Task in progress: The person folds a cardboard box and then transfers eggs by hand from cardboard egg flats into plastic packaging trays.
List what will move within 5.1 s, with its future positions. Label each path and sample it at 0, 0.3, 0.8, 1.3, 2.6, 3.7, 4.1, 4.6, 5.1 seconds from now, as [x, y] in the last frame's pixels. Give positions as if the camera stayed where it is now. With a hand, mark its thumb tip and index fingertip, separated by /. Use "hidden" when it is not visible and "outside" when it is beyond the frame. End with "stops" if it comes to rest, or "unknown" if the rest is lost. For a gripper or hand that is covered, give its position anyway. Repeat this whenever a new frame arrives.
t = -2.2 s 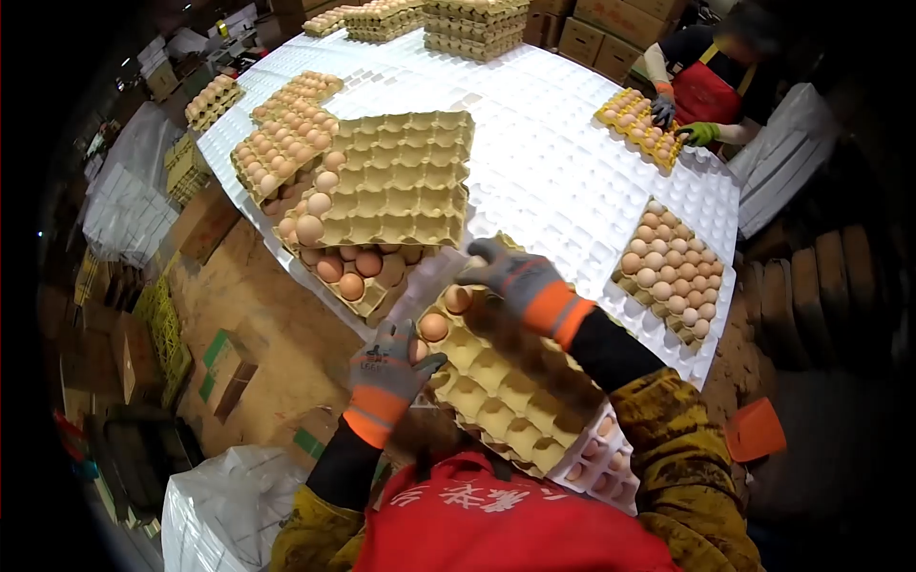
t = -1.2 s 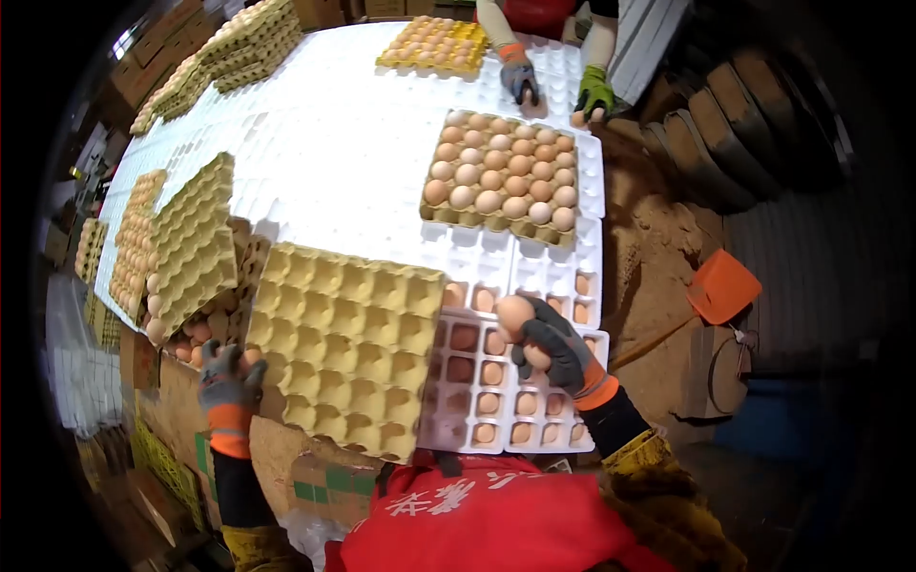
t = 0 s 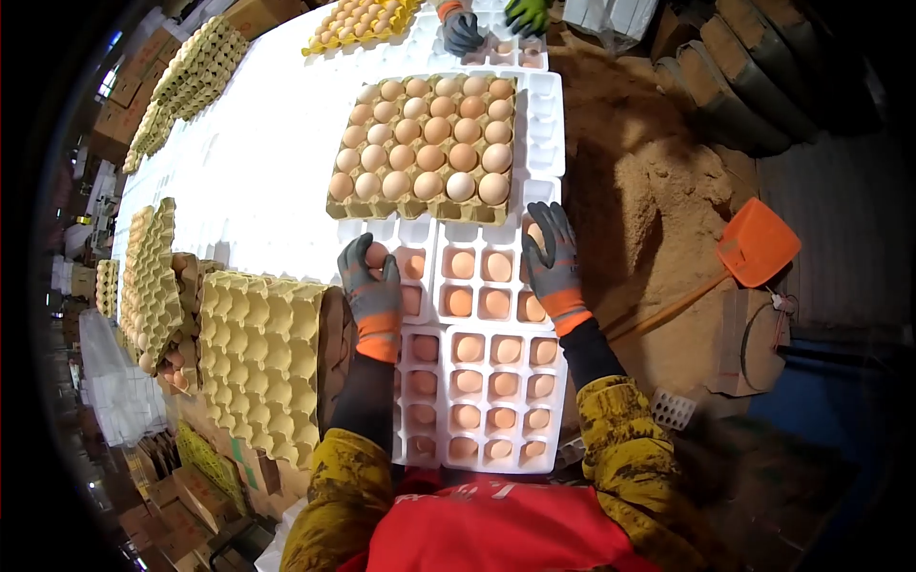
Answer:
cardboard egg flat: [263, 362] [263, 362] [263, 362] [263, 362] [148, 198] [197, 245] [307, 306] stops
handful of eggs: hidden hidden hidden hidden [145, 355] [145, 355] [145, 350] [124, 364] [134, 386]
handful of eggs: hidden hidden hidden hidden [134, 319] [134, 319] [134, 319] [134, 319] [121, 284]
left hand: [388, 261]/[369, 236] [392, 258]/[365, 225] [420, 234]/[402, 215] [292, 390]/[272, 359] [138, 402]/[134, 389] [140, 337]/[146, 330] [142, 336]/[136, 337] [117, 371]/[117, 354] [129, 374]/[132, 369]
right hand: [527, 243]/[528, 212] [529, 243]/[525, 220] [529, 243]/[523, 221] [510, 247]/[504, 223] [187, 269]/[193, 233] [200, 300]/[193, 275] [288, 309]/[295, 282] [129, 329]/[116, 329] [112, 298]/[114, 291]

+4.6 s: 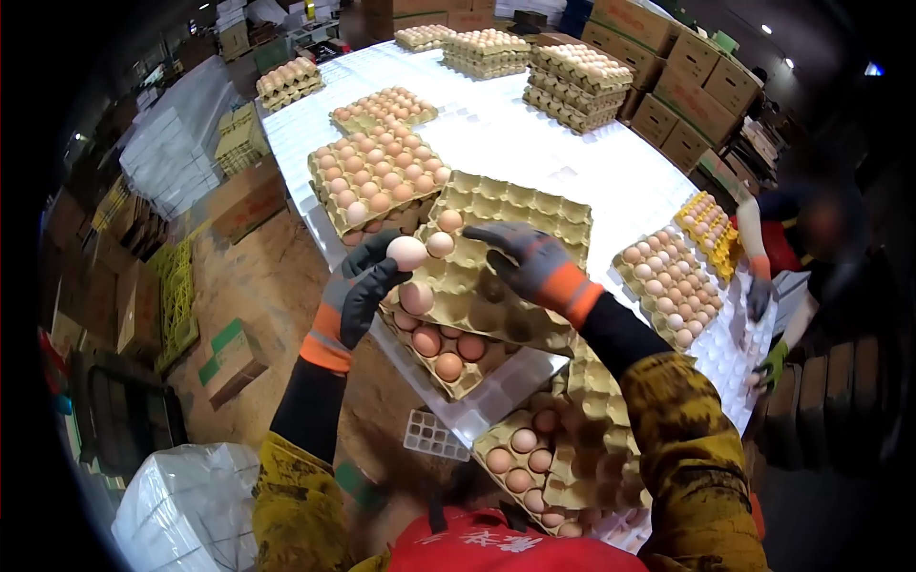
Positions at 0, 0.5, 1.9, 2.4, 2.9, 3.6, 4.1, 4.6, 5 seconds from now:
cardboard egg flat: [601, 426] [601, 426] [601, 426] [601, 426] [601, 426] [601, 426] [601, 426] [605, 411] [634, 439]
handful of eggs: [408, 266] [367, 291] [513, 349] [678, 437] [697, 436] [655, 420] [671, 424] [672, 426] [739, 461]
handful of eggs: [445, 233] [496, 195] [608, 351] [690, 480] [715, 490] [708, 449] hidden hidden hidden
left hand: [391, 258]/[397, 234] [391, 279]/[391, 274] [507, 335]/[530, 319] [681, 439]/[683, 425] [696, 465]/[697, 434] [657, 430]/[660, 420] [677, 450]/[679, 423] [677, 439]/[668, 406] [723, 468]/[756, 436]
right hand: [495, 268]/[469, 235] [486, 193]/[477, 183] [632, 345]/[610, 305] [677, 482]/[698, 455] [730, 485]/[718, 474] [714, 444]/[713, 435] [728, 440]/[736, 426] [683, 471]/[691, 441] [697, 504]/[709, 479]

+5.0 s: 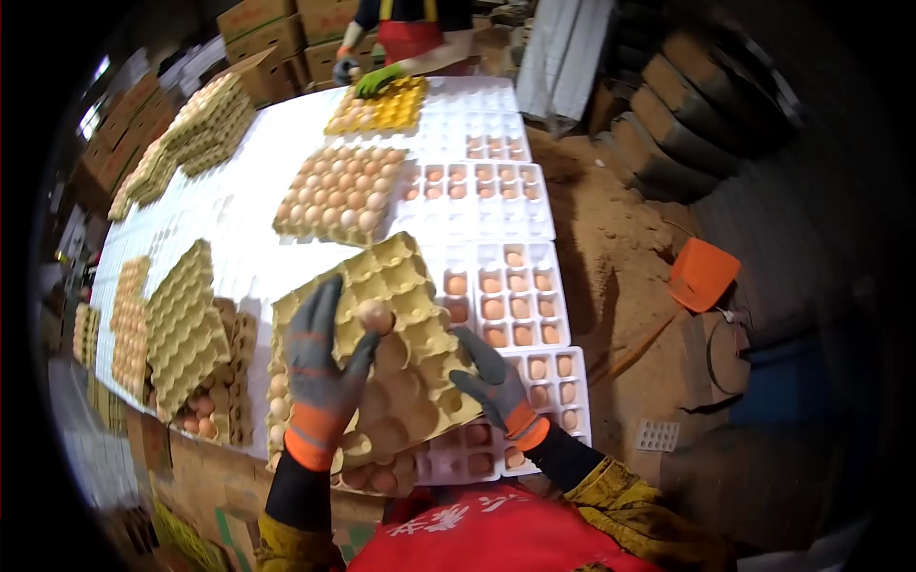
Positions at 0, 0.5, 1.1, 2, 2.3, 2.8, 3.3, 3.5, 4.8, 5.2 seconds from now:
cardboard egg flat: [384, 350] [577, 200] [426, 275] [242, 200] [258, 193] [230, 245] stops
cardboard egg flat: [185, 326] [185, 326] [185, 326] [181, 331] [153, 392] [164, 381] [167, 369] stops
handful of eggs: hidden hidden hidden hidden hidden hidden [303, 458] [320, 464] [337, 407] [339, 380]
handful of eggs: hidden hidden hidden hidden hidden hidden [346, 475] [367, 480] [386, 420] [397, 419]
left hand: [366, 341]/[337, 282] [389, 417]/[376, 384] [262, 455]/[249, 431] [215, 375]/[203, 367] [165, 453]/[165, 441] [165, 439]/[171, 428] [286, 474]/[274, 452] [347, 498]/[347, 472] [353, 442]/[352, 421] [346, 397]/[341, 364]
right hand: [455, 374]/[463, 330] [643, 245]/[652, 226] [537, 299]/[530, 265] [267, 268]/[269, 225] [269, 225]/[284, 205] [225, 252]/[248, 231] [401, 469]/[398, 452] [376, 500]/[377, 473] [387, 447]/[388, 409] [394, 424]/[394, 393]

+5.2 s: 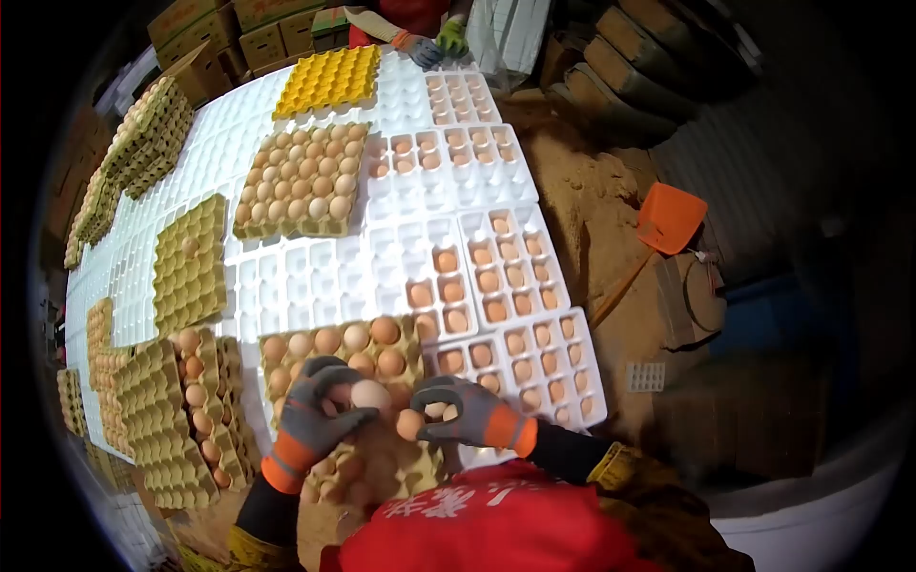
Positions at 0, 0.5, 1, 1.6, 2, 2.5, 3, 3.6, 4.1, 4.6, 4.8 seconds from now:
handful of eggs: [358, 398] [432, 197] [410, 206] [410, 206] [410, 206] [410, 206] [410, 206] [410, 206] [410, 206] hidden hidden
handful of eggs: [422, 420] [477, 191] [493, 194] [493, 194] [493, 194] [493, 194] [493, 194] [493, 194] [493, 194] hidden hidden
handful of eggs: hidden hidden hidden [347, 388] [317, 404] [304, 370] [341, 323] [386, 230] hidden hidden hidden
handful of eggs: hidden hidden hidden [389, 383] [428, 376] [427, 354] [415, 287] [490, 227] hidden hidden hidden
left hand: [372, 416]/[356, 380] [441, 202]/[431, 192] [393, 208]/[406, 184] [344, 402]/[343, 370] [312, 403]/[315, 386] [300, 371]/[304, 334] [348, 334]/[340, 308] [390, 243]/[397, 222] [352, 239]/[362, 217] [310, 498]/[293, 464] [342, 513]/[335, 489]
right hand: [423, 428]/[414, 394] [483, 195]/[484, 182] [514, 183]/[505, 171] [412, 398]/[394, 373] [428, 364]/[412, 351] [423, 356]/[418, 318] [413, 299]/[416, 277] [481, 210]/[473, 200] [507, 218]/[503, 203] [377, 478]/[361, 456] [361, 505]/[352, 484]

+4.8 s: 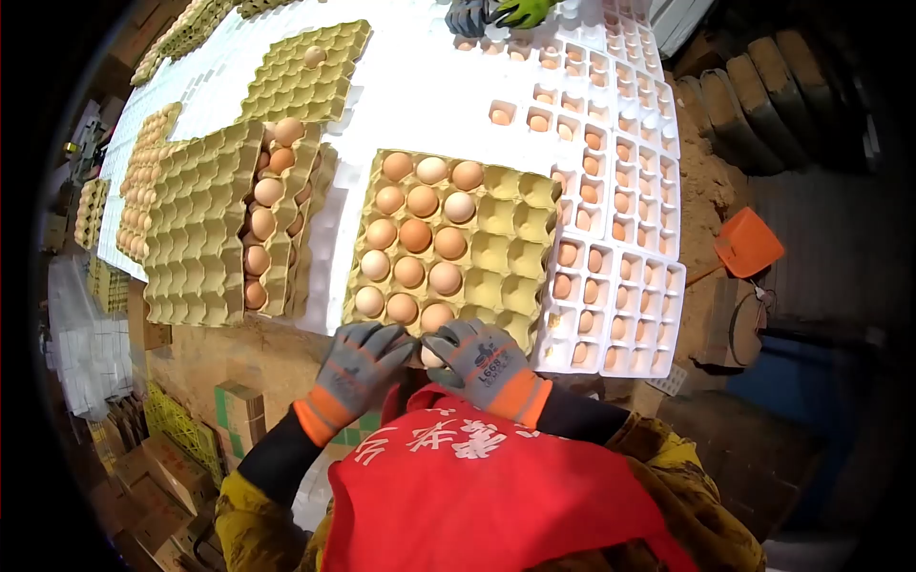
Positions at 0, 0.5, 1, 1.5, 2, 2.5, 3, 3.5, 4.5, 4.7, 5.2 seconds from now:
handful of eggs: [379, 347] [392, 323] [376, 269] [479, 165] [592, 88] hidden hidden hidden hidden hidden hidden
handful of eggs: [434, 353] [478, 330] [485, 260] [636, 158] [656, 108] hidden hidden hidden hidden hidden hidden
handful of eggs: hidden hidden hidden hidden hidden hidden [390, 238] [367, 207] [418, 127] [466, 110] [413, 111]
handful of eggs: hidden hidden hidden hidden hidden hidden [460, 225] [506, 206] [588, 128] [526, 127] [573, 138]
left hand: [399, 377]/[411, 343] [399, 332]/[398, 305] [390, 285]/[395, 242] [470, 185]/[463, 148] [598, 98]/[598, 86] [557, 71]/[563, 54] [382, 257]/[389, 210] [360, 213]/[368, 187] [424, 150]/[424, 118] [471, 127]/[472, 103] [423, 112]/[428, 96]
right hand: [436, 371]/[435, 342] [452, 330]/[455, 293] [455, 301]/[465, 255] [624, 171]/[638, 153] [645, 102]/[643, 97] [672, 118]/[672, 105] [483, 259]/[480, 220] [478, 208]/[487, 176] [578, 131]/[587, 125] [516, 143]/[525, 117] [567, 123]/[557, 116]

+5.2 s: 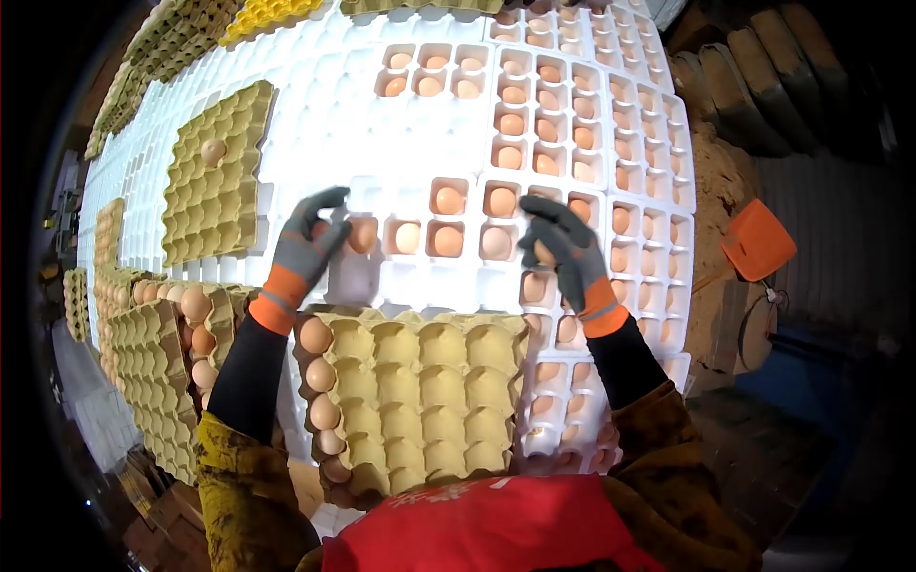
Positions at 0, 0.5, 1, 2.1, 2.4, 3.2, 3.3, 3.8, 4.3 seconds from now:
handful of eggs: [329, 440] [329, 440] [329, 440] [341, 445] [338, 437] [331, 404] [326, 409] [325, 277] [425, 144]
handful of eggs: [318, 356] [318, 356] [318, 356] [330, 400] [348, 334] [492, 158] [496, 153] [497, 150] [468, 129]
left hand: [338, 230]/[343, 196] [324, 250]/[323, 221] [281, 486]/[264, 461] [343, 492]/[336, 477] [332, 497]/[326, 482] [335, 455]/[335, 429] [334, 457]/[332, 433] [324, 317]/[300, 264] [434, 146]/[437, 111]
right hand: [536, 224]/[524, 205] [533, 257]/[521, 230] [359, 264]/[353, 251] [333, 442]/[292, 436] [298, 402]/[287, 357] [479, 162]/[490, 148] [480, 158]/[492, 144] [478, 163]/[497, 133] [455, 89]/[452, 82]

